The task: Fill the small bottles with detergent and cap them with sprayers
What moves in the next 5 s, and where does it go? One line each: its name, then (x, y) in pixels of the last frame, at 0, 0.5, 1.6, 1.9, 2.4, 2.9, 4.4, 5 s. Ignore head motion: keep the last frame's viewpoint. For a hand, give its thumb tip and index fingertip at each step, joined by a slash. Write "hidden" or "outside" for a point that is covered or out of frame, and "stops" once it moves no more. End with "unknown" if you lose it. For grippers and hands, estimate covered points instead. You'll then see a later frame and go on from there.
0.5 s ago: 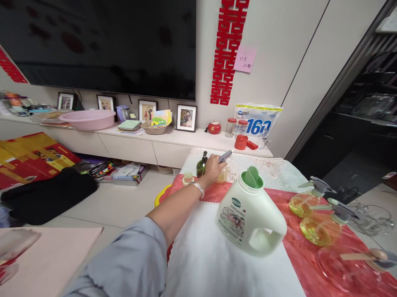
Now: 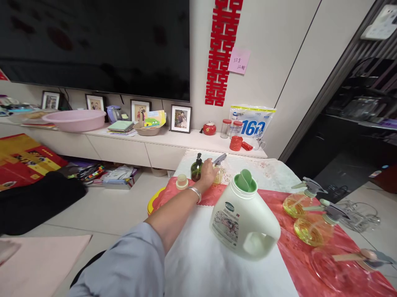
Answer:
clear pink bottle: (336, 269) (336, 269) (348, 278) outside outside hidden (326, 290) (297, 197)
gray sprayer with pink trigger: (373, 259) (373, 259) outside outside outside outside (165, 261) (162, 258)
left hand: (216, 170)/(213, 161) (199, 236)/(203, 228) outside/(182, 291) outside/(182, 292) outside unknown

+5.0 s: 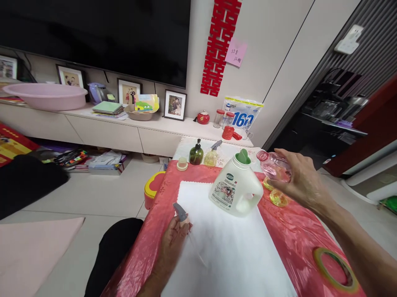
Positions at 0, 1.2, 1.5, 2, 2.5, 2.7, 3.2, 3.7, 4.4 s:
clear pink bottle: (276, 167) (265, 157) (265, 154) (266, 150) (264, 147) (263, 146) (288, 171) (250, 260) (228, 268)
gray sprayer with pink trigger: (181, 212) (180, 212) (180, 212) (181, 212) (180, 212) (180, 212) (180, 212) (178, 208) (188, 222)
left hand: (187, 222)/(188, 218) (188, 223)/(188, 218) (188, 222)/(188, 219) (187, 223)/(188, 219) (186, 223)/(188, 220) (185, 222)/(188, 220) (186, 221)/(187, 218) (188, 212)/(188, 212) (200, 234)/(197, 224)
right hand: (273, 175)/(275, 152) (278, 163)/(263, 144) (281, 159)/(265, 142) (283, 151)/(265, 138) (283, 147)/(262, 139) (276, 147)/(258, 141) (282, 179)/(286, 154) (250, 270)/(250, 238) (227, 280)/(230, 241)

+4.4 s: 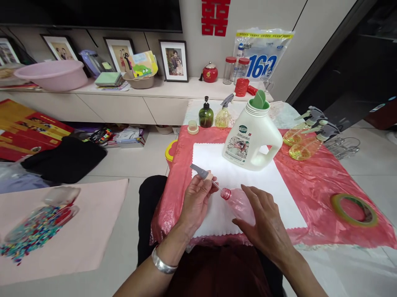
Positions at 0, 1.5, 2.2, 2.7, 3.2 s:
clear pink bottle: (240, 205) (233, 209) (227, 211) (227, 214) (224, 219)
gray sprayer with pink trigger: (201, 172) (209, 182) (204, 182) (212, 178) (213, 180)
left hand: (212, 180)/(210, 174) (221, 195)/(221, 187) (217, 192)/(214, 185) (218, 193)/(217, 188) (220, 195)/(219, 185)
right hand: (240, 214)/(243, 187) (227, 216)/(235, 189) (221, 219)/(231, 192) (220, 222)/(230, 192) (222, 229)/(225, 194)

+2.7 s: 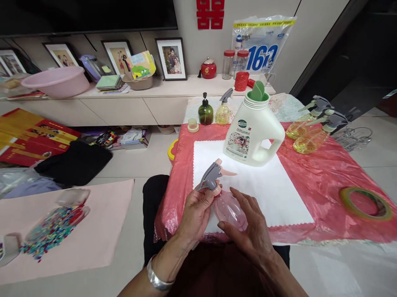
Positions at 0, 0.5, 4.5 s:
clear pink bottle: (230, 211) (228, 216) (205, 124)
gray sprayer with pink trigger: (211, 176) (212, 178) (206, 103)
left hand: (218, 191)/(217, 185) (221, 192)/(219, 182) (205, 177)/(204, 170)

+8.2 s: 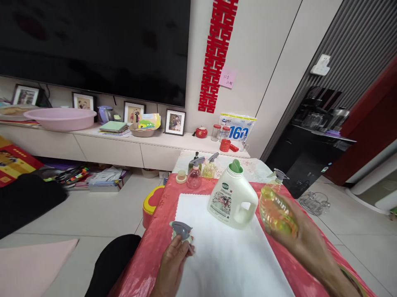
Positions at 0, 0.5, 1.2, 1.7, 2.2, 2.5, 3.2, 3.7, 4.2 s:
ribbed yellow bottle: (277, 212) (260, 178) (257, 172) (256, 171) (256, 171) (255, 170) (255, 167) (257, 162) (258, 157)
right hand: (269, 222)/(276, 195) (261, 186)/(263, 167) (268, 180)/(259, 159) (272, 178)/(258, 159) (273, 176)/(257, 159) (273, 175)/(256, 159) (275, 169)/(255, 157) (271, 161)/(252, 153) (262, 155)/(249, 151)

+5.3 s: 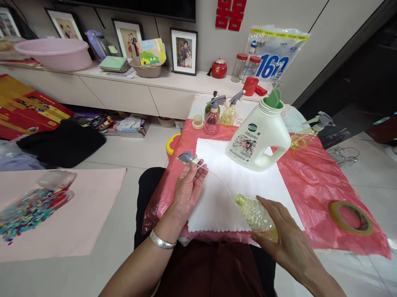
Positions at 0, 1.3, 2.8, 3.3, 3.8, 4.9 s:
ribbed yellow bottle: (257, 217) (239, 209) (237, 220) (235, 221) (234, 220) (237, 226)
gray sprayer with pale green trigger: (188, 158) (215, 178) (220, 174) (221, 171) (219, 173) (215, 176)
left hand: (197, 162)/(197, 161) (224, 189)/(225, 179) (225, 188)/(231, 183) (225, 187)/(225, 186) (227, 189)/(227, 183) (227, 192)/(228, 184)
right hand: (260, 225)/(259, 198) (237, 218)/(246, 191) (245, 222)/(237, 197) (246, 216)/(229, 199) (246, 219)/(232, 199) (249, 216)/(228, 206)

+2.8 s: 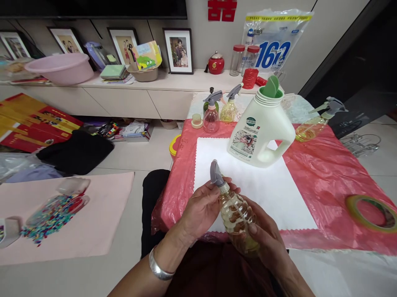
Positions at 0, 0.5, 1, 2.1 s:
right hand: (247, 224)/(239, 197) (248, 217)/(231, 199) (247, 220)/(233, 199) (251, 217)/(229, 207)

